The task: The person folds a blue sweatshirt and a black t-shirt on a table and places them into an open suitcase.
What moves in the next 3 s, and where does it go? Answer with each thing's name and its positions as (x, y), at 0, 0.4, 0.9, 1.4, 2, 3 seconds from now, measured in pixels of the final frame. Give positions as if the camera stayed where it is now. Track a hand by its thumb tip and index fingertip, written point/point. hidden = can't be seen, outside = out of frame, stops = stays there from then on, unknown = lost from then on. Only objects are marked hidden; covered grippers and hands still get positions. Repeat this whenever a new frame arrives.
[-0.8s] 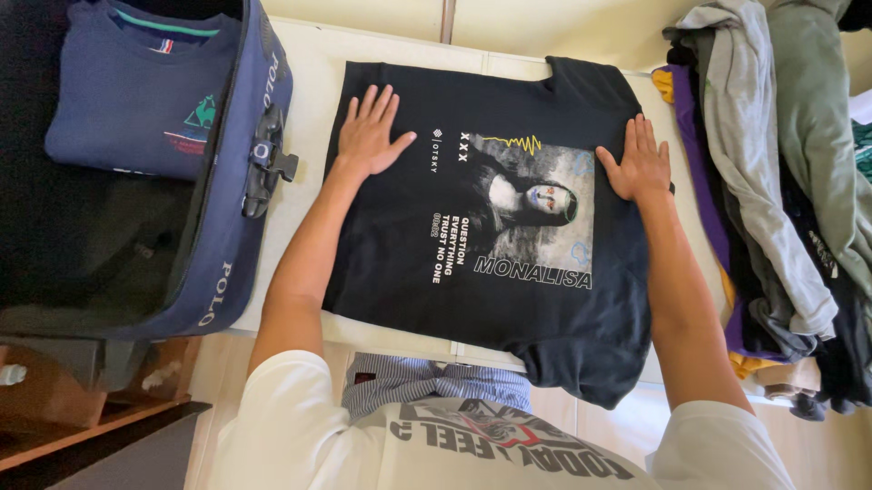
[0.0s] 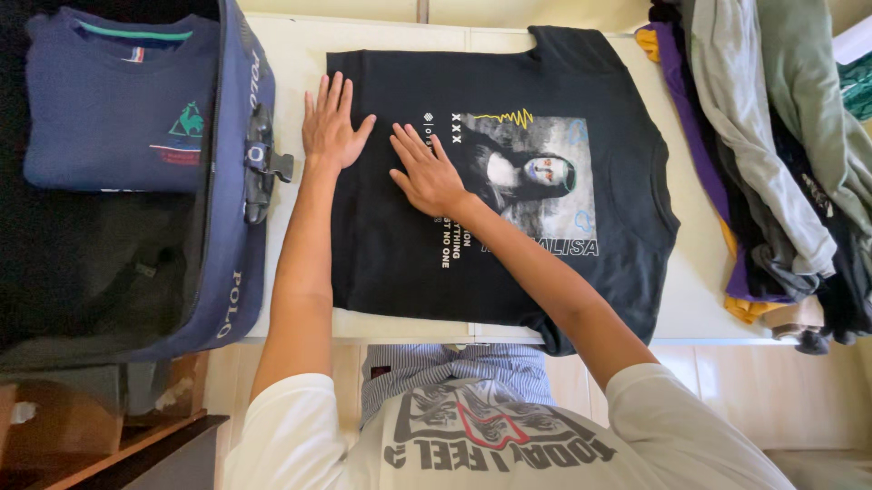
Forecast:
left hand: (372, 118)/(346, 78) (372, 115)/(345, 77) (365, 103)/(343, 65) (611, 194)/(598, 143) (469, 203)/(451, 159) (367, 203)/(352, 165)
right hand: (394, 172)/(397, 134) (522, 157)/(543, 117) (614, 144)/(643, 108) (618, 137)/(647, 101) (621, 138)/(647, 101) (458, 220)/(470, 173)

